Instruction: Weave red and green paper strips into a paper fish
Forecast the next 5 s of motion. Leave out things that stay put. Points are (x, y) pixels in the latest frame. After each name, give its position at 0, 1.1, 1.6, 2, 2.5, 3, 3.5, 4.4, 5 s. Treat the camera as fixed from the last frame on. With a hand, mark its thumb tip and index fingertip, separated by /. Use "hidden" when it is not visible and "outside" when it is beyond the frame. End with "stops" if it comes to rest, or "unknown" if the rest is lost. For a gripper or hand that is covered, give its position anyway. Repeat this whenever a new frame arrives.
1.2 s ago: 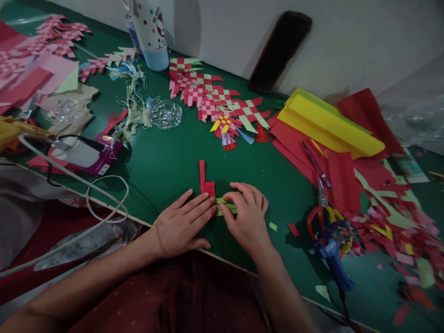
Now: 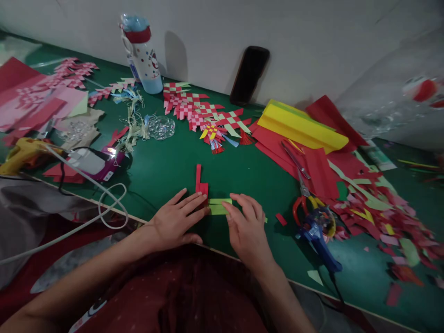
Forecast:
woven red and green paper strips: (205, 203) (203, 214) (204, 210) (203, 210) (202, 223) (217, 227) (205, 210) stops
left hand: (203, 240)/(207, 209) (188, 226)/(196, 215) (194, 239)/(200, 213) (193, 244)/(197, 211) (185, 242)/(199, 222) (204, 225)/(208, 224) (193, 203)/(198, 187) (195, 210)/(202, 211) (197, 212)/(206, 206)
right hand: (232, 215)/(223, 204) (215, 240)/(212, 226) (212, 224)/(207, 209) (217, 226)/(211, 210) (213, 249)/(200, 243) (234, 232)/(228, 223) (248, 218)/(247, 207) (248, 230)/(242, 221) (221, 211)/(221, 213)

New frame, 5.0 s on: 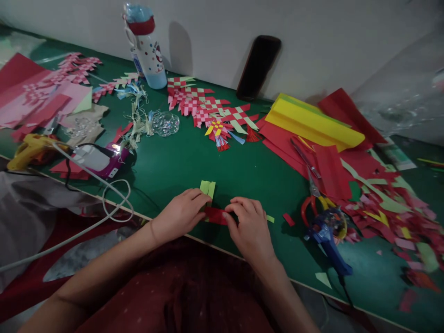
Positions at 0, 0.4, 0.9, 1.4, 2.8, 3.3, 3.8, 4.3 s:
woven red and green paper strips: (208, 210) (208, 208) (208, 209) (205, 225) (232, 176) (226, 172) (226, 171) (221, 161)
blue hot glue gun: (325, 239) (325, 239) (325, 239) (325, 239) (357, 249) (314, 234) (304, 212) (304, 212)
scissors with red and yellow handles: (314, 189) (314, 189) (314, 189) (314, 189) (314, 189) (314, 189) (317, 193) (355, 192)
left hand: (202, 210)/(211, 204) (202, 208)/(209, 209) (204, 209)/(210, 207) (193, 240)/(204, 228) (235, 173)/(229, 171) (230, 169)/(225, 170) (231, 169)/(228, 170) (224, 157)/(219, 161)
right hand: (227, 211)/(226, 212) (223, 210)/(223, 214) (225, 210)/(223, 211) (210, 246)/(212, 224) (339, 249)/(346, 231) (298, 241)/(286, 219) (320, 210)/(328, 199) (336, 208)/(355, 185)

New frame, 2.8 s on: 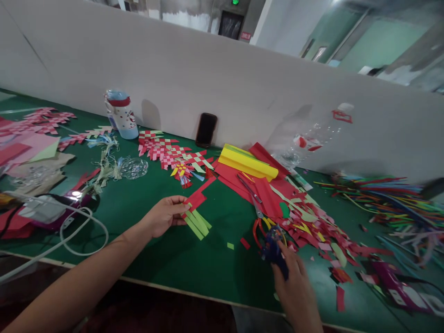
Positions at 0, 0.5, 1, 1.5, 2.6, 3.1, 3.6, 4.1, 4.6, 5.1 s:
woven red and green paper strips: (190, 208) (185, 205) (185, 205) (180, 196) (169, 185) (169, 186) (171, 191) (171, 191) (169, 191) (167, 190)
blue hot glue gun: (274, 252) (235, 243) (221, 229) stops
scissors with red and yellow handles: (259, 213) (259, 213) (260, 214) (273, 209) (198, 211) (192, 210) (196, 213) (195, 214) stops
left hand: (192, 205)/(188, 204) (188, 202)/(186, 204) (188, 203)/(188, 203) (181, 193)/(179, 197) (169, 182)/(167, 186) (170, 182)/(169, 186) (174, 186)/(174, 189) (174, 186)/(172, 186) (171, 185)/(168, 187) (171, 185)/(168, 185)
right hand: (278, 259)/(279, 241) (249, 260)/(237, 241) (264, 228)/(268, 218) (263, 223)/(273, 204) (197, 224)/(203, 201) (188, 224)/(195, 203) (193, 227)/(199, 204) (193, 227)/(197, 206) (189, 227)/(194, 207) (187, 227)/(193, 207)

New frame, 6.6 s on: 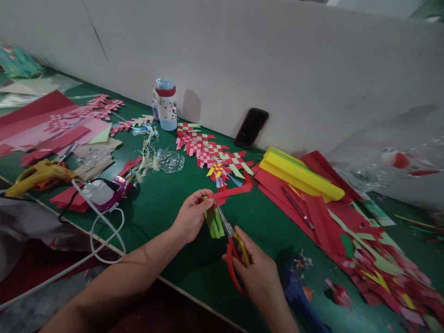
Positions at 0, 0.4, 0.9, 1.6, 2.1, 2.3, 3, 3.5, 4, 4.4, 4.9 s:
scissors with red and yellow handles: (230, 233) (232, 233) (259, 239) (236, 243) (235, 240) (234, 240) (231, 237) (230, 239) (231, 241) (232, 241) (240, 242)
left hand: (217, 198)/(212, 194) (217, 198)/(212, 193) (212, 193)/(205, 190) (222, 206)/(213, 201) (222, 205)/(213, 198) (223, 207)/(214, 198) (222, 205)/(212, 197) (223, 206)/(213, 197) (224, 209)/(215, 199) (224, 210)/(215, 199) (220, 204)/(213, 196)
right hand: (228, 253)/(234, 227) (231, 254)/(236, 226) (247, 263)/(258, 234) (231, 265)/(239, 238) (230, 262)/(238, 235) (229, 262)/(237, 234) (230, 259)/(235, 232) (230, 262)/(233, 234) (230, 264)/(233, 237) (230, 263)/(234, 237) (235, 264)/(243, 239)

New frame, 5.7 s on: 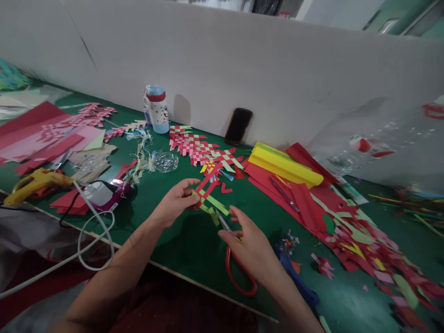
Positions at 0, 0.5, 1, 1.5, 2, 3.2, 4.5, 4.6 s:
woven red and green paper strips: (201, 197) (191, 192) (186, 220) (191, 220) (190, 215) (182, 208) (209, 228) (209, 223)
scissors with red and yellow handles: (229, 233) (231, 237) (231, 237) (231, 237) (231, 237) (240, 246) (257, 276) (254, 281)
green paper offcut: hidden (232, 198) (229, 202) (304, 214) hidden hidden hidden hidden
left hand: (202, 196)/(201, 183) (192, 193)/(193, 181) (188, 206)/(191, 197) (194, 221)/(191, 213) (196, 204)/(194, 206) (187, 202)/(188, 198) (222, 225)/(221, 223) (221, 220)/(220, 218)
right hand: (223, 229)/(227, 208) (231, 202)/(226, 196) (224, 193)/(223, 193) (303, 204)/(300, 204) unknown

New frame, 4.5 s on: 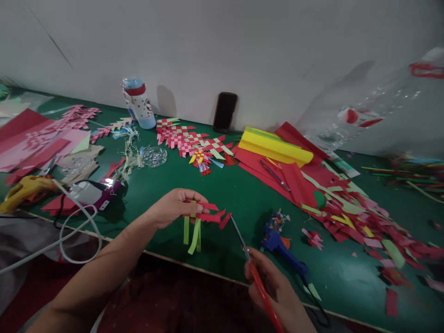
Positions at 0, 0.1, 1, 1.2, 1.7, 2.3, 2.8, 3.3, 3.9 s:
woven red and green paper strips: (195, 213) (195, 208) (198, 213) (198, 212) (195, 207) (196, 208) (199, 196) (197, 190) (201, 197)
scissors with red and yellow handles: (246, 253) (243, 257) (236, 256) (237, 256) (244, 253) (237, 262) (233, 255) (230, 255) (230, 249)
left hand: (207, 208)/(208, 207) (206, 204)/(207, 203) (209, 211)/(211, 209) (208, 208)/(210, 207) (198, 206)/(200, 195) (194, 208)/(203, 194) (198, 192)/(197, 180) (198, 188)/(194, 178) (201, 194)/(198, 184)
right hand: (247, 281)/(242, 249) (246, 288)/(241, 253) (239, 288)/(231, 252) (239, 288)/(234, 254) (244, 277)/(243, 251) (240, 293)/(236, 259) (230, 292)/(231, 254) (224, 288)/(228, 250) (223, 275)/(227, 247)

